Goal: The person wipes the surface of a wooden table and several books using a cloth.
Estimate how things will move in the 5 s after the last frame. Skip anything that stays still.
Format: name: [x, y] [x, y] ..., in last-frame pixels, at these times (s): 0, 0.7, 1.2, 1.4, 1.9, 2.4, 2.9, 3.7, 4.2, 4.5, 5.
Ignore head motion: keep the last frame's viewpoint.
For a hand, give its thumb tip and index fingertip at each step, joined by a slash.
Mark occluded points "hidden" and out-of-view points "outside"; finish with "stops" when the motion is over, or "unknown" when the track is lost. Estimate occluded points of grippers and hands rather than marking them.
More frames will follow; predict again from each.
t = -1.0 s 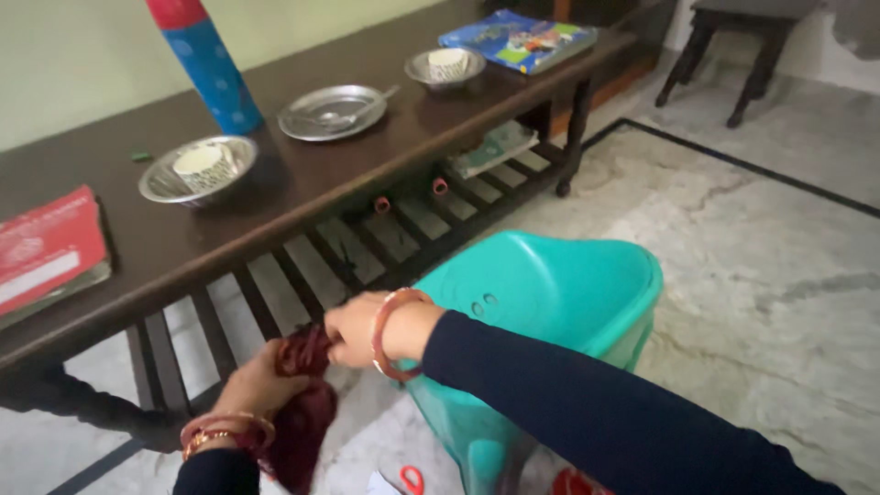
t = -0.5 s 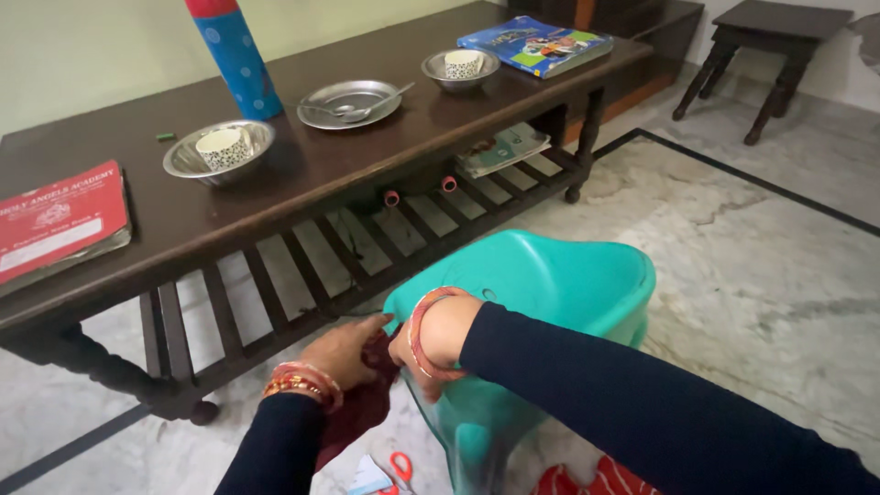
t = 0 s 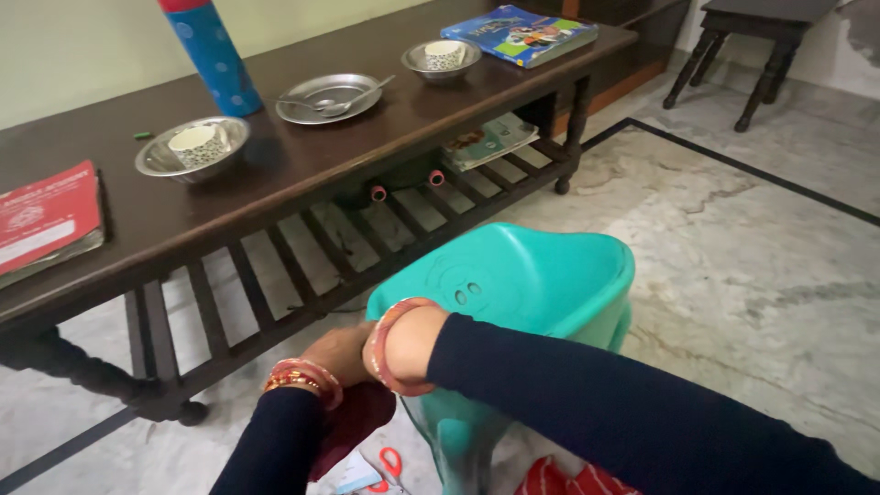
maroon cloth: [355, 415] [351, 419] [359, 413] [348, 411] [294, 310] [320, 269] [317, 193] [155, 267] [53, 315] [42, 370] [27, 442]
left hand: [377, 368]/[386, 322] [380, 359]/[374, 319] [375, 359]/[369, 317] [370, 352]/[365, 309] [288, 256]/[273, 251] [267, 219]/[313, 238] [158, 234]/[182, 234] [32, 297]/[100, 284] outside/[12, 301] [8, 351]/[32, 353] outside/[33, 428]
right hand: [351, 370]/[364, 361] [292, 403]/[291, 395] [409, 371]/[401, 367] [400, 368]/[395, 363] [305, 335]/[288, 280] [328, 264]/[314, 231] [330, 183]/[352, 174] [172, 247]/[182, 246] [76, 302]/[85, 286] [36, 380]/[71, 367] [17, 437]/[2, 412]

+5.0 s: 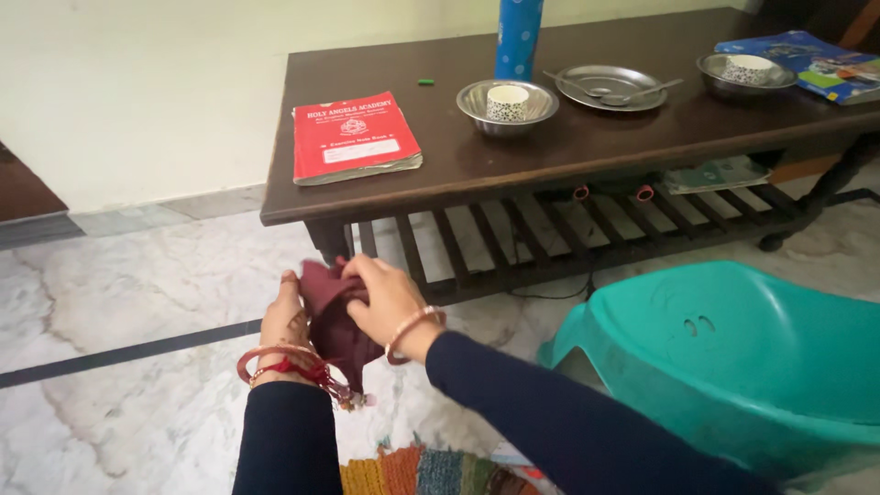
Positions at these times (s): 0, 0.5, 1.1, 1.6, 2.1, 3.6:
maroon cloth: [334, 316] [385, 325] [389, 296] [380, 256] [363, 278] [364, 274]
left hand: [284, 272]/[314, 304] [360, 283]/[389, 303] [364, 269]/[377, 275] [352, 273]/[368, 274] [340, 284]/[362, 275] [362, 277]/[370, 278]
right hand: [354, 313]/[349, 290] [398, 285]/[396, 270] [403, 297]/[393, 266] [396, 259]/[408, 230] [374, 314]/[366, 277] [384, 315]/[371, 284]

